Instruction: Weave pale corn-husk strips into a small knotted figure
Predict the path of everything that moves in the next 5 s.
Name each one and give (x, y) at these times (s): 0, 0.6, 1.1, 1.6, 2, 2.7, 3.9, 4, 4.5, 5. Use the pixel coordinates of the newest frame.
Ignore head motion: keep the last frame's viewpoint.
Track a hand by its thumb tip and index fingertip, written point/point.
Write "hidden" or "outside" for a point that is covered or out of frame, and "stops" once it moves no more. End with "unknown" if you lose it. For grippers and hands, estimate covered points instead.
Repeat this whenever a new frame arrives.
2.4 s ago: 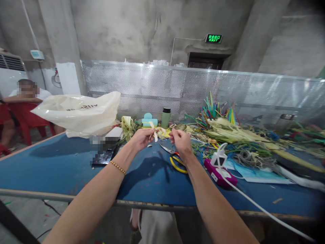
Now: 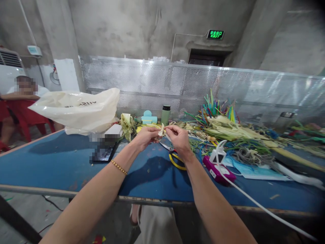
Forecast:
pale corn-husk strip knot: (162, 131) (163, 130) (163, 131) (162, 132) (161, 138) (163, 139) (162, 135) (161, 135) stops
left hand: (164, 134)/(163, 134) (164, 136)/(163, 136) (164, 136)/(163, 137) (163, 134)/(163, 136) (161, 142)/(158, 144) (163, 144)/(162, 146) (164, 136)/(164, 137) (163, 137)/(162, 138) (161, 135)/(161, 138) (161, 132)/(160, 135)
right hand: (165, 129)/(163, 129) (163, 130)/(163, 134) (165, 130)/(164, 135) (169, 129)/(165, 127) (161, 137)/(157, 133) (163, 132)/(162, 130) (162, 132)/(163, 133) (162, 133)/(161, 133) (162, 133)/(156, 132) (161, 134)/(157, 133)

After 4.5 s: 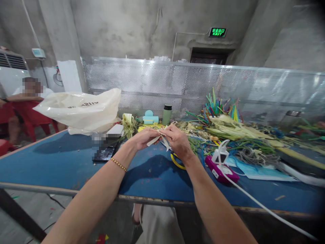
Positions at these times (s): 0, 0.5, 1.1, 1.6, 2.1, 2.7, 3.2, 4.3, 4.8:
left hand: (163, 135)/(162, 138) (163, 132)/(161, 135) (160, 131)/(158, 130) (163, 133)/(162, 134) (164, 134)/(163, 136) (164, 132)/(159, 136) (163, 132)/(159, 135) (164, 136)/(158, 139) (166, 137)/(157, 138)
right hand: (163, 133)/(157, 132) (163, 133)/(158, 133) (159, 136)/(155, 135) (164, 131)/(167, 134) (163, 133)/(164, 133) (163, 132)/(164, 134) (167, 129)/(170, 128) (162, 133)/(162, 133) (161, 134)/(165, 132)

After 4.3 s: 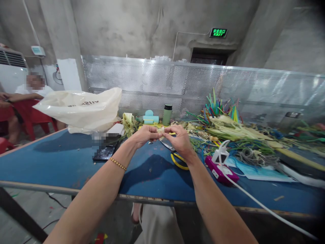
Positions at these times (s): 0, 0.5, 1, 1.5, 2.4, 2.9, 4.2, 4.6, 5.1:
pale corn-husk strip knot: (161, 131) (162, 132) (162, 131) (162, 132) (161, 134) (163, 135) (163, 137) (161, 138) (161, 141)
left hand: (165, 136)/(159, 138) (166, 137)/(157, 138) (162, 134)/(159, 135) (162, 137)/(162, 137) (165, 138)/(156, 139) (165, 140)/(157, 141) (164, 143)/(155, 142) (164, 143)/(155, 142) (164, 148)/(154, 146)
right hand: (163, 133)/(163, 132) (162, 134)/(166, 131) (164, 129)/(167, 132) (167, 127)/(167, 126) (163, 134)/(165, 136) (165, 135)/(166, 138) (164, 137)/(166, 140) (163, 136)/(165, 140) (162, 142)/(164, 145)

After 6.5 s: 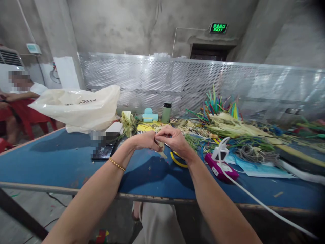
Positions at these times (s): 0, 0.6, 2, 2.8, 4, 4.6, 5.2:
pale corn-husk strip knot: (160, 144) (165, 144) (162, 133) (164, 135) (159, 128) (163, 128) (163, 128)
left hand: (160, 151)/(157, 148) (167, 143)/(160, 145) (165, 134)/(157, 138) (167, 135)/(160, 141) (158, 124)/(154, 128) (165, 126)/(156, 132) (167, 127)/(161, 134)
right hand: (156, 137)/(156, 138) (157, 133)/(161, 134) (162, 129)/(165, 135) (165, 127)/(168, 133) (162, 132)/(164, 137) (167, 125)/(171, 129) (163, 126)/(167, 129)

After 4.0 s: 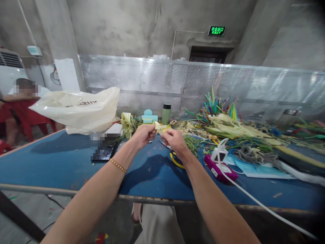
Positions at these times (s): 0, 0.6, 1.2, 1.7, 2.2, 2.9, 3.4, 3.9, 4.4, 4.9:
left hand: (157, 125)/(154, 130) (164, 127)/(155, 133) (166, 128)/(160, 135) (167, 130)/(162, 137) (167, 132)/(162, 137) (162, 127)/(155, 132) (165, 129)/(161, 134) (163, 130)/(160, 130) (163, 131)/(157, 131) (161, 134)/(161, 132)
right hand: (162, 133)/(163, 138) (167, 126)/(170, 130) (163, 127)/(166, 130) (164, 128)/(165, 131) (165, 126)/(164, 131) (162, 130)/(165, 133) stops

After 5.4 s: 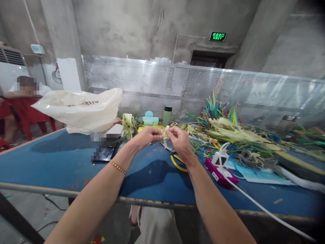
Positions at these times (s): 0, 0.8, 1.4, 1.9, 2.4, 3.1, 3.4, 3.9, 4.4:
pale corn-husk strip knot: (165, 134) (163, 131) (163, 130) (165, 131) (168, 133) (158, 131) (161, 131) stops
left hand: (167, 138)/(161, 141) (166, 133)/(162, 137) (165, 130)/(161, 135) (169, 133)/(166, 136) (170, 136)/(167, 137) (163, 130)/(159, 129) (167, 131)/(164, 131) (166, 130)/(164, 136) (165, 129)/(165, 133)
right hand: (165, 130)/(167, 136) (164, 131)/(165, 136) (165, 130)/(167, 135) (165, 130)/(168, 133) (169, 129)/(171, 134) (162, 133)/(160, 137) (160, 135)/(161, 141) stops

